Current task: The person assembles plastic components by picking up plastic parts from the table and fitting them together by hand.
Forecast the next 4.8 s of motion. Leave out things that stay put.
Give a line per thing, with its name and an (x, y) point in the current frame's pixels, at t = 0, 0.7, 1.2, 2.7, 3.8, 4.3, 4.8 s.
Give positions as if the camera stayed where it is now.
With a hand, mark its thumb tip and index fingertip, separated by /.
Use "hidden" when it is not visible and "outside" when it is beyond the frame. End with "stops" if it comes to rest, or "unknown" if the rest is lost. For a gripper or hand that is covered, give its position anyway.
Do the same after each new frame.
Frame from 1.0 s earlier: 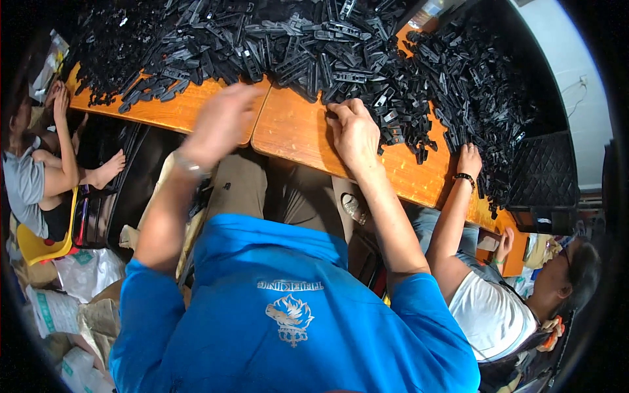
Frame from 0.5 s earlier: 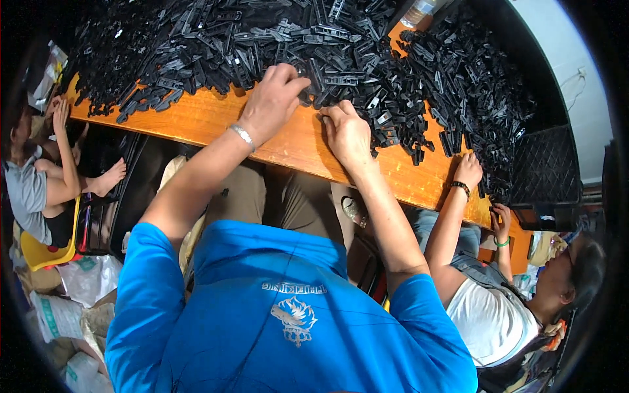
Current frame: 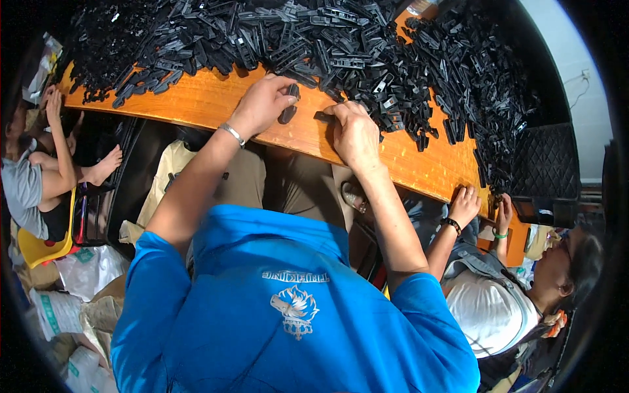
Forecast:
long black plastic clip piece: (289, 103) (292, 107) (293, 116) hidden hidden hidden hidden
small black plastic insert: (324, 117) (321, 112) (312, 113) hidden hidden hidden hidden
long black plastic clip piece: hidden (299, 79) (299, 79) (298, 89) (303, 121) (306, 141) (306, 133)
left hand: (289, 100)/(291, 85) (285, 117)/(278, 106) (280, 122)/(279, 113) (283, 81)/(286, 70) (297, 134)/(306, 122) (290, 133)/(292, 121) (293, 142)/(295, 127)
right hand: (341, 123)/(329, 112) (322, 120)/(326, 108) (309, 125)/(310, 109) (330, 140)/(330, 123) (332, 142)/(335, 129) (318, 139)/(323, 125) (332, 142)/(335, 127)

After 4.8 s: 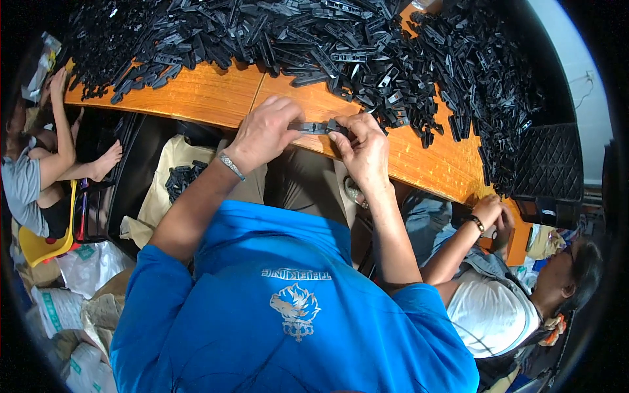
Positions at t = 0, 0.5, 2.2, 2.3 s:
small black plastic insert: (337, 127) (322, 131) hidden hidden
left hand: (296, 137)/(298, 122) (299, 136)/(297, 127) (293, 117)/(297, 109) (295, 120)/(296, 111)
right hand: (335, 137)/(339, 122) (318, 140)/(318, 124) (335, 133)/(345, 128) (337, 135)/(345, 128)

